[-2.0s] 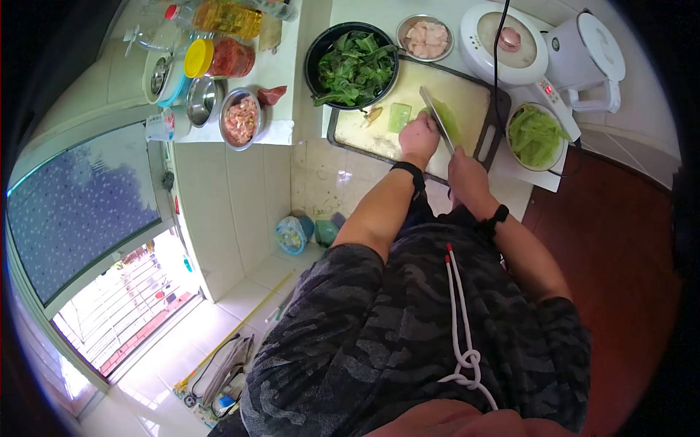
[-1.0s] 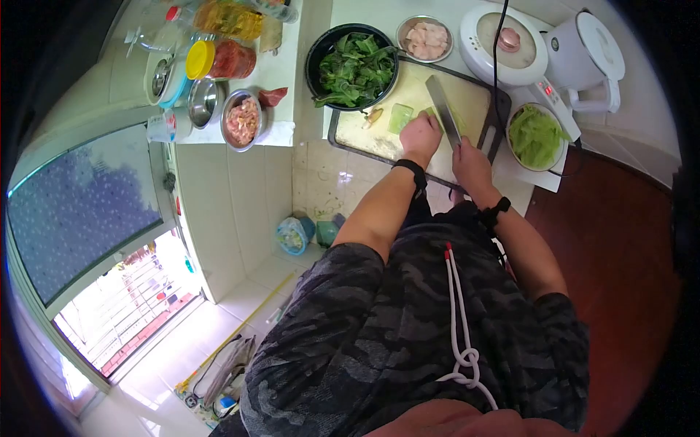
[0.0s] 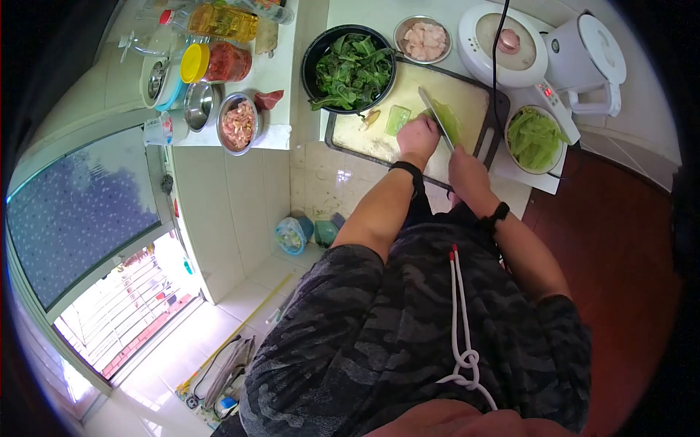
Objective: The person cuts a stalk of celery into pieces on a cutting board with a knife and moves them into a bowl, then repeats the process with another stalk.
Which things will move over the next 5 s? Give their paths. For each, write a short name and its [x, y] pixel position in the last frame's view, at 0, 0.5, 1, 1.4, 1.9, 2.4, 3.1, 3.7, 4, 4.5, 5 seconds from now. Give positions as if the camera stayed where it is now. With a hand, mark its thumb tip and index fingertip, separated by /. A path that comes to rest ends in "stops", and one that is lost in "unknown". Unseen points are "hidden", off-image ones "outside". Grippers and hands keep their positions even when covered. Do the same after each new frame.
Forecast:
steel cleaver knife: [436, 119] [432, 110] [434, 117] [432, 106] [428, 119] [427, 116] [428, 121] [444, 120] [457, 145] [476, 141] [479, 135]
left hand: [430, 119]/[426, 126] [430, 120]/[426, 125] [429, 120]/[426, 126] [425, 122]/[422, 127] [423, 121]/[421, 125] [422, 121]/[419, 124] [422, 122]/[418, 125] [415, 127]/[414, 128] [444, 140]/[441, 135] [410, 97]/[408, 96] [455, 127]/[427, 107]
right hand: [456, 157]/[459, 157] [450, 151]/[454, 150] [453, 155]/[456, 156] [448, 142]/[453, 145] [448, 156]/[451, 155] [446, 154]/[450, 153] [449, 158]/[453, 153] [472, 161]/[476, 156] [476, 167]/[479, 163] [493, 187]/[498, 181] [486, 170]/[486, 167]

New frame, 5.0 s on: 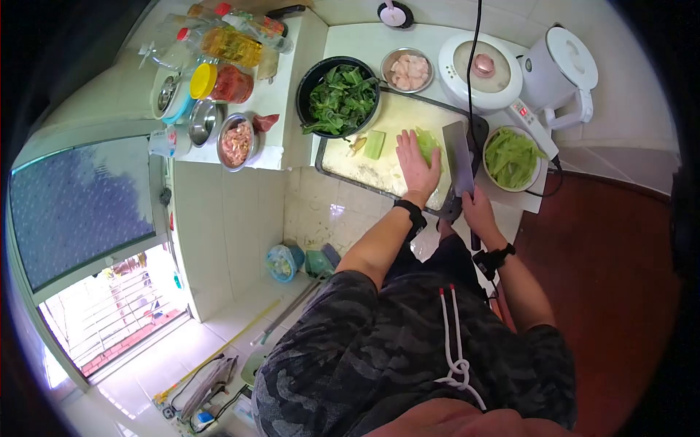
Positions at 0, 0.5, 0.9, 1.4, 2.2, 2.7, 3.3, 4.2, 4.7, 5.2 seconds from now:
steel cleaver knife: [458, 158] [440, 173] [443, 176] [546, 211] [579, 207] [565, 279] [557, 236] [412, 149] stops
pale green celery stalk piece: [428, 144] [422, 150] [429, 140] [525, 156] hidden hidden hidden hidden hidden hidden
pale green celery stalk piece: [374, 144] [374, 144] [374, 144] [374, 144] [374, 144] [374, 144] [374, 144] [405, 150] stops
left hand: [435, 151]/[409, 133] [433, 152]/[416, 132] [434, 155]/[435, 138] [521, 171]/[530, 159] [530, 216]/[535, 214] [537, 188]/[533, 183] [496, 172]/[513, 162] [404, 151]/[402, 165] stops
right hand: [465, 191]/[466, 189] [443, 205]/[441, 207] [436, 210]/[437, 213] [532, 241]/[532, 245] [562, 246]/[565, 238] [543, 303]/[543, 299] [541, 271]/[545, 261] [439, 184]/[439, 171] [437, 182]/[441, 179] [439, 180]/[442, 178]

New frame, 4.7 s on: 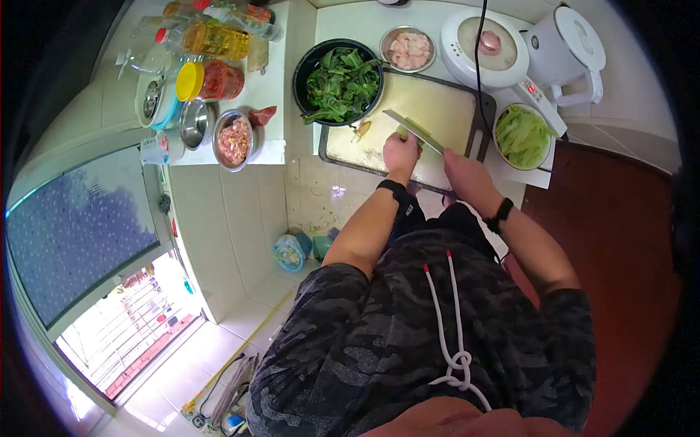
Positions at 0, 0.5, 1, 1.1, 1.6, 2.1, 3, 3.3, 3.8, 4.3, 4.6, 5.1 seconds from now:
steel cleaver knife: [415, 131] [417, 130] [414, 128] [418, 133] [420, 134] [420, 126] [414, 127] [418, 131] [415, 128] [419, 135] [413, 131] [430, 137]
left hand: [414, 130]/[414, 147] [412, 129]/[414, 146] [411, 129]/[411, 146] [411, 128]/[411, 145] [412, 129]/[413, 146] [405, 132]/[392, 138] [409, 129]/[399, 135] stops
right hand: [450, 164]/[453, 161] [451, 162]/[454, 160] [448, 160]/[452, 159] [452, 164]/[456, 162] [453, 165]/[457, 164] [451, 156]/[456, 156] [444, 160]/[447, 158] [448, 163]/[452, 163] [446, 160]/[449, 158] [451, 165]/[455, 165] [441, 160]/[445, 160] [456, 171]/[462, 172]

